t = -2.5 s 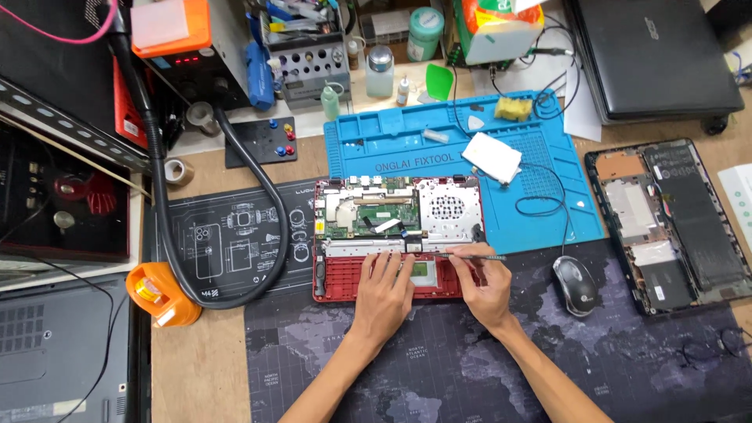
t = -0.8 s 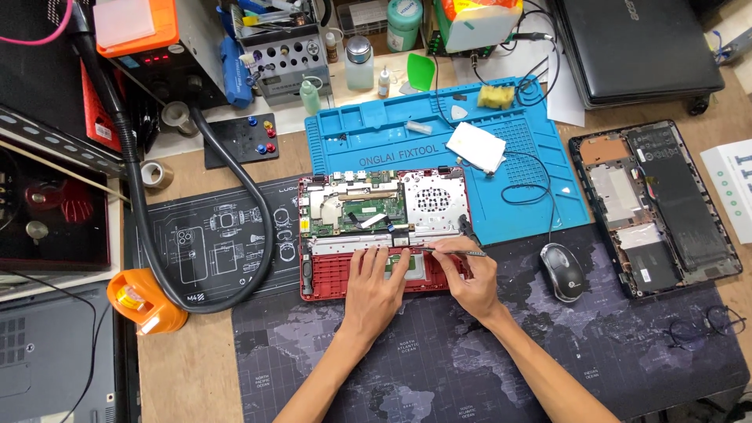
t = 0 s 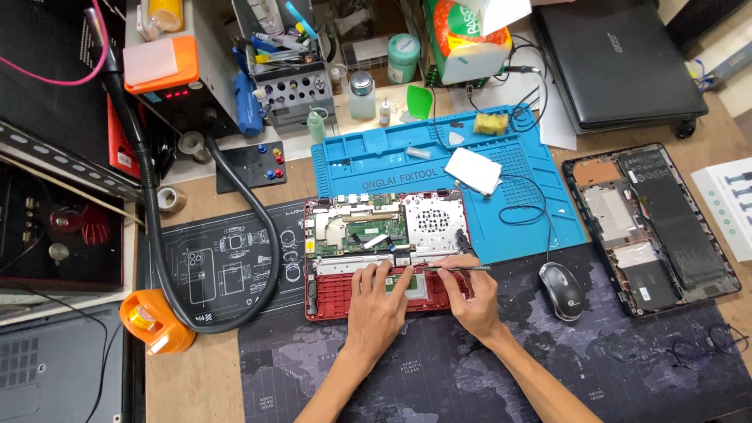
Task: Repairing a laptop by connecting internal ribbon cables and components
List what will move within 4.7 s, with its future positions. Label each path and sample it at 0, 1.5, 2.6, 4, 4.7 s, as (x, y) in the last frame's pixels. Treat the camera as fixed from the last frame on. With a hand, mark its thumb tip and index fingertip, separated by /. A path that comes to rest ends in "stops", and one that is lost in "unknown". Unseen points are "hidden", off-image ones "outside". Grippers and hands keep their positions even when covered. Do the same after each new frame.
metal tweezers: (457, 268) (480, 255) (477, 257) (475, 257) (479, 274)
black laptop speaker module: (463, 242) (466, 251) (469, 252) (468, 254) (470, 272)
left hand: (401, 290)/(409, 267) (412, 296)/(418, 268) (418, 295)/(422, 269) (420, 279)/(422, 267) (426, 285)/(430, 268)
right hand: (443, 271)/(442, 265) (472, 264)/(478, 246) (467, 262)/(470, 255) (464, 266)/(470, 258) (468, 284)/(475, 271)

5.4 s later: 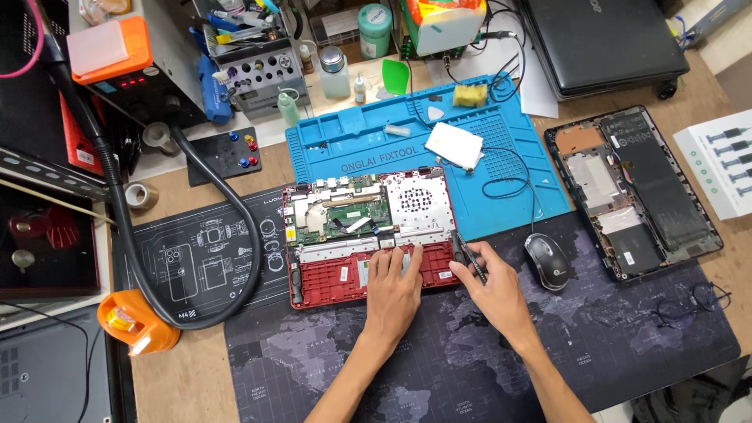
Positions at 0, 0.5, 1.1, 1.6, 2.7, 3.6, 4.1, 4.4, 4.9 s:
metal tweezers: (471, 257) (471, 265) (470, 253) (462, 235) (472, 252) (469, 251) (466, 251) (460, 247) (468, 251)
black laptop speaker module: (458, 251) (457, 258) (457, 247) (446, 228) (456, 247) (455, 246) (453, 246) (448, 241) (456, 246)
left hand: (415, 267)/(419, 249) (416, 268)/(418, 247) (416, 269)/(418, 248) (416, 268)/(417, 246) (426, 264)/(434, 251) (428, 264)/(435, 248) (428, 267)/(438, 251) (427, 264)/(437, 253) (429, 265)/(443, 247)
right hand: (456, 266)/(464, 253) (452, 272)/(459, 263) (454, 259)/(461, 248) (444, 240)/(450, 233) (453, 257)/(460, 247) (456, 256)/(460, 243) (453, 256)/(457, 245) (451, 251)/(453, 241) (453, 256)/(464, 247)

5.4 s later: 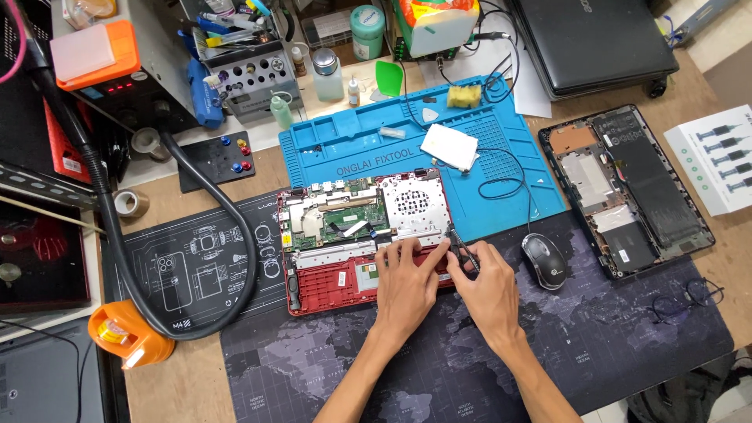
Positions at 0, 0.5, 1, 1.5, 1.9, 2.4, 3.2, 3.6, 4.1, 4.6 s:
metal tweezers: (466, 251) (466, 249) (465, 249) (466, 249) (467, 251) (468, 253) (468, 252) (481, 243) (474, 240) (478, 234)
left hand: (430, 269)/(445, 247) (430, 267)/(446, 241) (431, 267)/(446, 240) (431, 267)/(447, 240) (432, 268)/(448, 242) (430, 269)/(443, 248) (431, 270)/(444, 247) (431, 270)/(447, 246) (432, 270)/(447, 244) (332, 263)/(329, 240)
right hand: (449, 258)/(462, 261) (452, 258)/(465, 263) (452, 258)/(466, 258) (452, 259)/(467, 255) (453, 259)/(466, 259) (454, 258)/(467, 263) (449, 259)/(462, 260) (459, 251)/(459, 241) (458, 254)/(458, 245) (463, 242)/(461, 236)

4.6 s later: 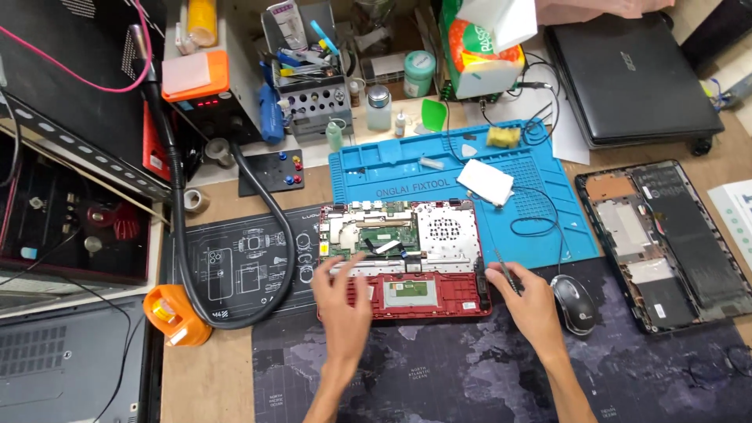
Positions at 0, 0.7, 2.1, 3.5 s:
metal tweezers: (505, 268) (497, 262) (479, 235) (423, 211)
opened red laptop: (402, 262) (400, 262) (388, 250) (388, 249)
left hand: (362, 276)/(362, 254) (318, 263)/(324, 246) (380, 274)/(381, 252) (387, 277)/(386, 257)
right hand: (490, 273)/(488, 268) (483, 263)/(483, 261) (479, 241)/(466, 224) (419, 215)/(419, 207)

